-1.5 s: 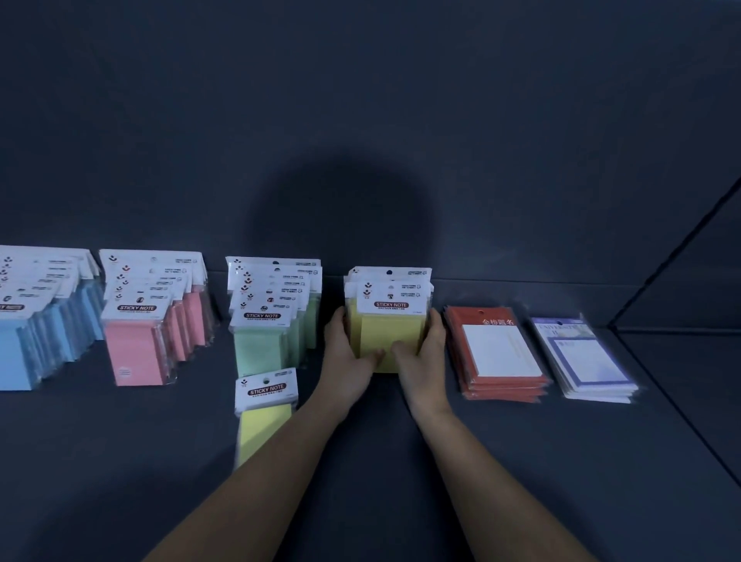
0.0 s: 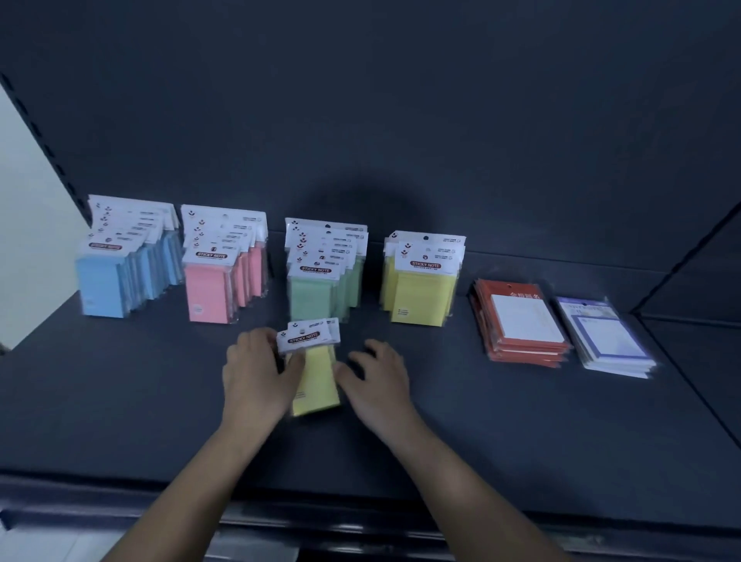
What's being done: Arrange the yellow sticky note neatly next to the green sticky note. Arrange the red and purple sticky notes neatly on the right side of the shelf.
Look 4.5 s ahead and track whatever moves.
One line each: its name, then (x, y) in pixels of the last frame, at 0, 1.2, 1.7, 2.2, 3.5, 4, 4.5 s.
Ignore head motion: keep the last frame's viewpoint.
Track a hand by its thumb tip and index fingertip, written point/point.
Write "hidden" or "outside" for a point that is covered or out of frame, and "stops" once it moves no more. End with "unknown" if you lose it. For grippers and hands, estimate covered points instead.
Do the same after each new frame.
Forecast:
narrow yellow sticky note packs: (311, 369) (422, 309) (413, 303) stops
stack of red sticky note packs: (520, 321) (520, 321) (520, 321) (520, 321) (512, 319) (534, 329) (542, 338)
left hand: (294, 348)/(279, 343) (398, 334)/(399, 296) (396, 325)/(381, 295) (396, 326)/(388, 298) (506, 314)/(491, 313) (530, 352)/(508, 319) (544, 373)/(508, 293)
right hand: (335, 360)/(346, 350) (427, 337)/(439, 302) (410, 324)/(443, 290) (407, 329)/(448, 297) (533, 328)/(527, 318) (547, 329)/(550, 307) (539, 360)/(559, 302)

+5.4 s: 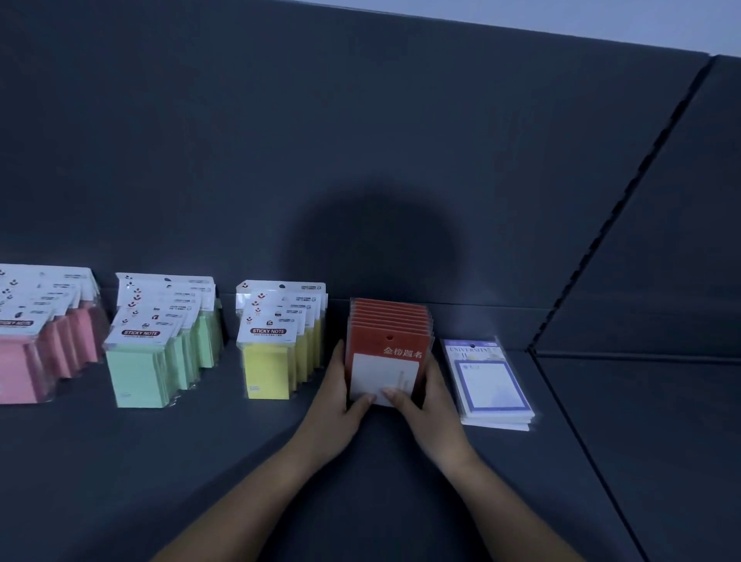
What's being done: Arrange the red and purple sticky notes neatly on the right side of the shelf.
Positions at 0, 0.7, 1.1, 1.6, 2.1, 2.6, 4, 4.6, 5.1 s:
stack of red sticky note packs: (388, 351) (383, 326) stops
stack of purple sticky note packs: (487, 382) (487, 382) (487, 382) (470, 371) (477, 377) (490, 404) (475, 333) (483, 336) (483, 336)
left hand: (373, 391)/(359, 333) (371, 361)/(358, 329) (369, 374)/(345, 334) (455, 404)/(436, 373) (491, 397)/(488, 387) (477, 428)/(465, 378) (456, 361)/(443, 330) (463, 373)/(423, 330) unknown
right hand: (386, 389)/(404, 346) (385, 359)/(401, 319) (384, 374)/(417, 331) (487, 388)/(496, 359) (506, 385)/(514, 374) (496, 424)/(509, 397) (477, 353)/(485, 331) (499, 355)/(520, 328) (379, 451)/(382, 402)

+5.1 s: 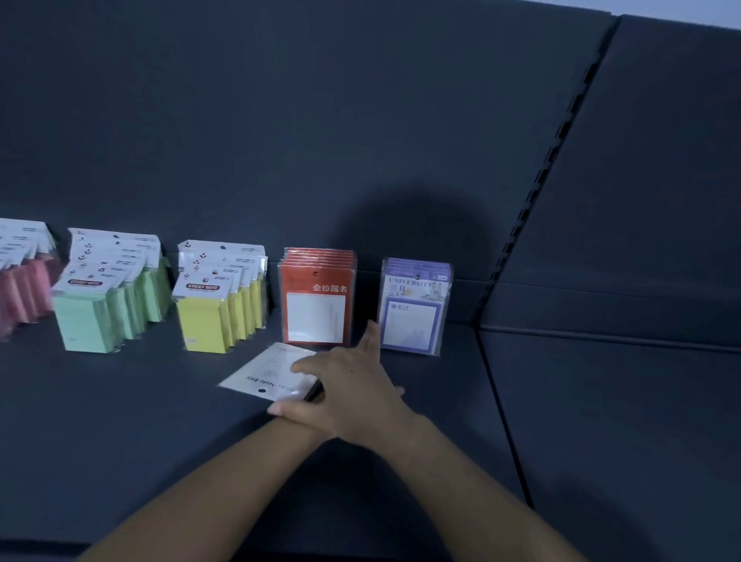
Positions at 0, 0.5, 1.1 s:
single red sticky note pack: (292, 332) (281, 330) (312, 317)
right hand: (271, 403)/(294, 362) (313, 307)/(314, 307) (313, 352)/(350, 304)

